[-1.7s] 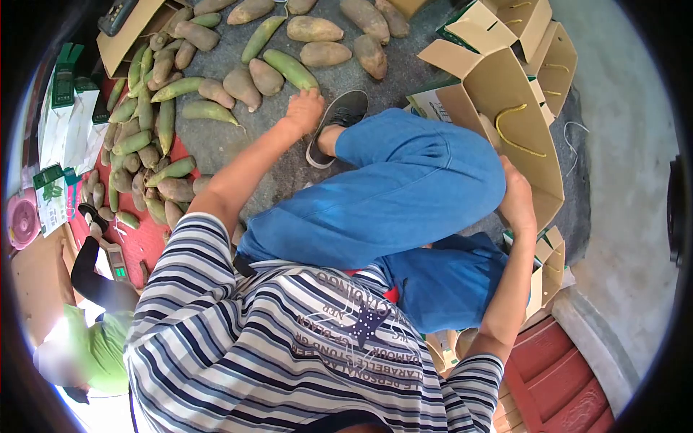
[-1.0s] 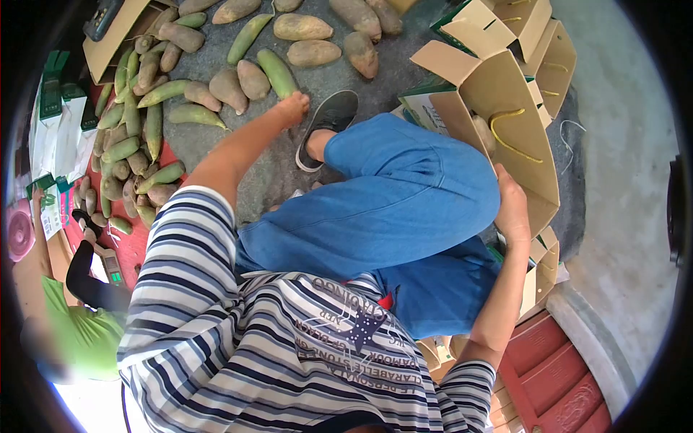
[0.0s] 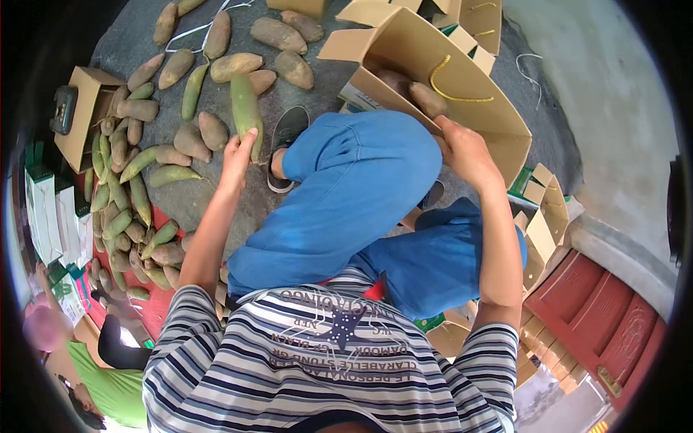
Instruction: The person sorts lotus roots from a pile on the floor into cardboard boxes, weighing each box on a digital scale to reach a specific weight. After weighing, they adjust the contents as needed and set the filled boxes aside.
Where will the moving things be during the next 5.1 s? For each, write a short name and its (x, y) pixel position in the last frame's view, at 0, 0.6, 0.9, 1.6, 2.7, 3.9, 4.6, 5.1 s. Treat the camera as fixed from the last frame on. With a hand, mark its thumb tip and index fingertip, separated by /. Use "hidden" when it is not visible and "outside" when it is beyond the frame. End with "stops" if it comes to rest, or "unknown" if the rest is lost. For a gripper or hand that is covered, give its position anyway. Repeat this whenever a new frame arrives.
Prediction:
long green root: (246, 111) (437, 109) stops
pinkish-brown oval root: (213, 130) (213, 130) (213, 130) (216, 127) (420, 70) (384, 65) stops
open cardboard box with yellow cord handle: (442, 95) (448, 101) (443, 96) (432, 90) (465, 108) (468, 133) (464, 129) (460, 125)
left hand: (253, 130)/(255, 133) (312, 113)/(305, 102) (254, 157)/(244, 152) (223, 127)/(213, 146) (409, 81)/(416, 37) (408, 140)/(407, 103) unknown
right hand: (434, 137)/(439, 128) (434, 141)/(440, 132) (434, 139)/(441, 130) (431, 140)/(435, 121) (477, 152)/(487, 149) (499, 151)/(508, 146) (504, 144)/(513, 130) (482, 148)/(486, 141)

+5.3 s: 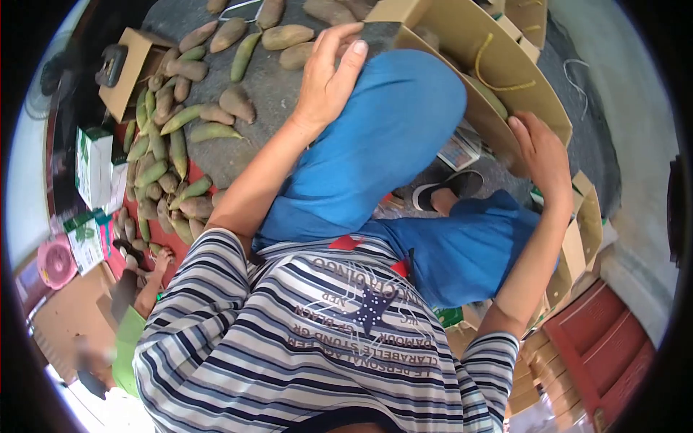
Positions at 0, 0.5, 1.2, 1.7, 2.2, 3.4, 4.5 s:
plump brown root: (237, 104) (237, 103) (260, 121) (290, 111) (414, 10) (564, 163) hidden
open cardboard box with yellow cord handle: (489, 82) (475, 71) (469, 68) (481, 68) (497, 79) (540, 121) (505, 94)
left hand: (361, 49)/(356, 27) (266, 113)/(251, 109) (281, 149)/(272, 143) (301, 125)/(285, 124) (382, 41)/outside (606, 125)/(630, 63) (496, 126)/(490, 102)
right hand: (516, 120)/(521, 117) (514, 103)/(518, 105) (509, 102)/(514, 106) (500, 111)/(506, 112) (496, 126)/(509, 127) (600, 144)/(610, 133) (513, 143)/(523, 133)

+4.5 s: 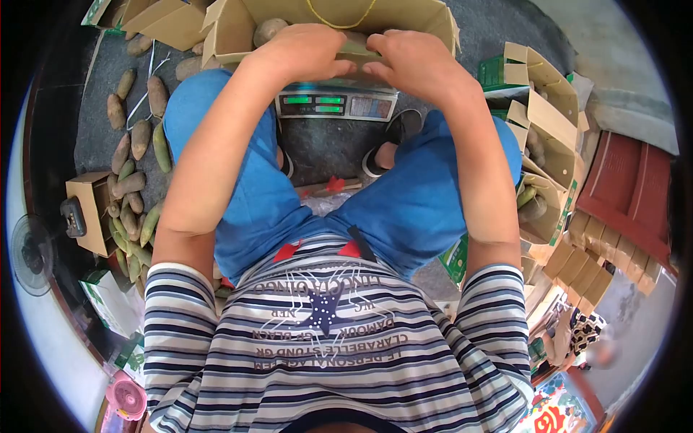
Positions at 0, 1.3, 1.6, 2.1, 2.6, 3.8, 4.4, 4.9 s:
open cardboard box with yellow cord handle: (330, 32) (344, 40) (351, 34) (354, 32) (352, 31) (332, 35) stops
left hand: (345, 66)/(327, 50) (306, 41)/(301, 17) (301, 43)/(298, 18) (301, 46)/(300, 21) (305, 57)/(303, 34) (296, 58)/(293, 34) (296, 58)/(293, 32) unknown

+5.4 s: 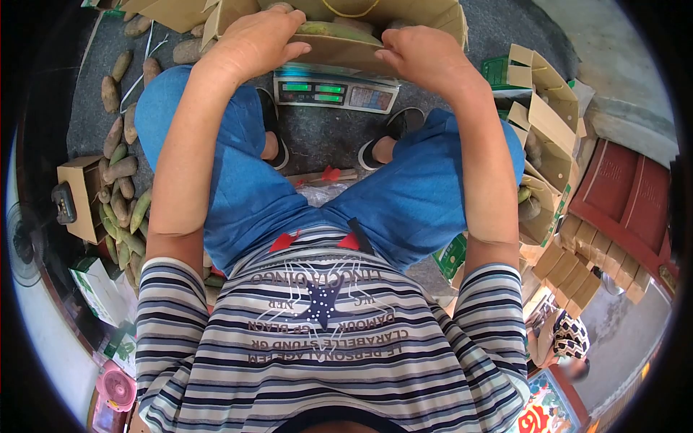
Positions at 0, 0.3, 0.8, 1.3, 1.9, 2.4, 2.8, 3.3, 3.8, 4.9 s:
left hand: (301, 44)/(301, 16) (300, 41)/(299, 16) (301, 36)/(298, 15) (304, 37)/(299, 13) (296, 31)/(296, 8) (299, 34)/(288, 15) (296, 31)/(296, 7) outside outside outside
right hand: (382, 47)/(392, 42) (377, 43)/(385, 34) (203, 243)/(217, 227) outside (334, 112)/(349, 109) (470, 4)/(485, 28) (459, 7)/(474, 26) (458, 7)/(476, 30) (456, 10)/(464, 24) (463, 5)/(483, 32)

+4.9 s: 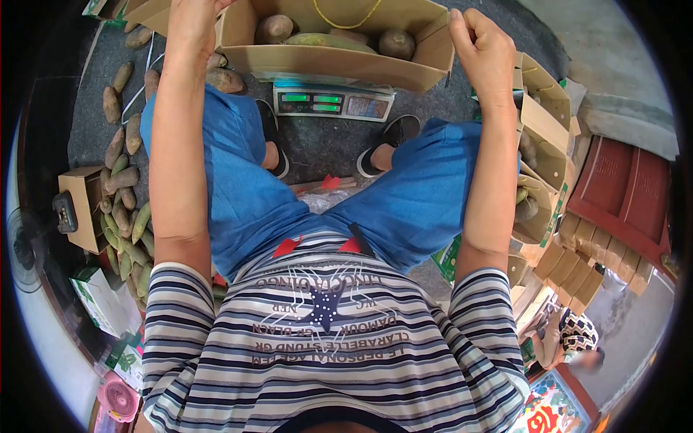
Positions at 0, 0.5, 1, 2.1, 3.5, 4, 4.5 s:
right hand: (451, 13)/(470, 37) (454, 16)/(463, 32) (456, 17)/(461, 29) (452, 19)/(460, 32) (460, 19)/(480, 52) (458, 22)/(481, 51) unknown

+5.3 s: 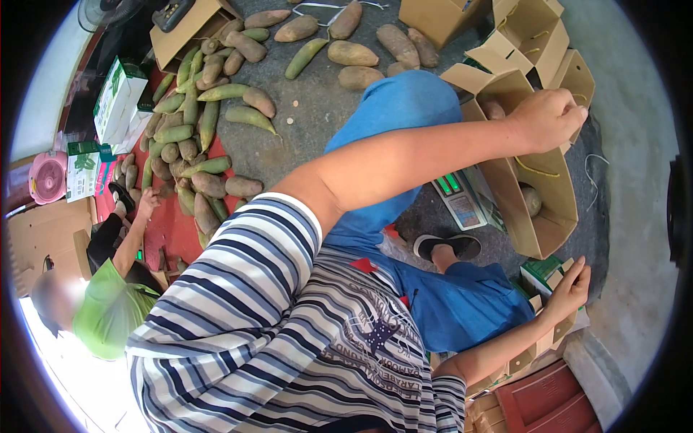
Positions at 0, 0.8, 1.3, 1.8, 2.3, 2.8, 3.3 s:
left hand: (584, 113)/(569, 122) (583, 114)/(568, 122) (584, 115)/(570, 121) (578, 112)/(569, 120) (578, 68)/(572, 73) (505, 79)/(481, 63) (488, 81)/(478, 73)
right hand: (582, 258)/(573, 278) (584, 257)/(573, 280) (583, 257)/(574, 280) (581, 257)/(574, 275) (569, 261)/(563, 277) (584, 253)/(577, 263) (561, 225)/(554, 240)

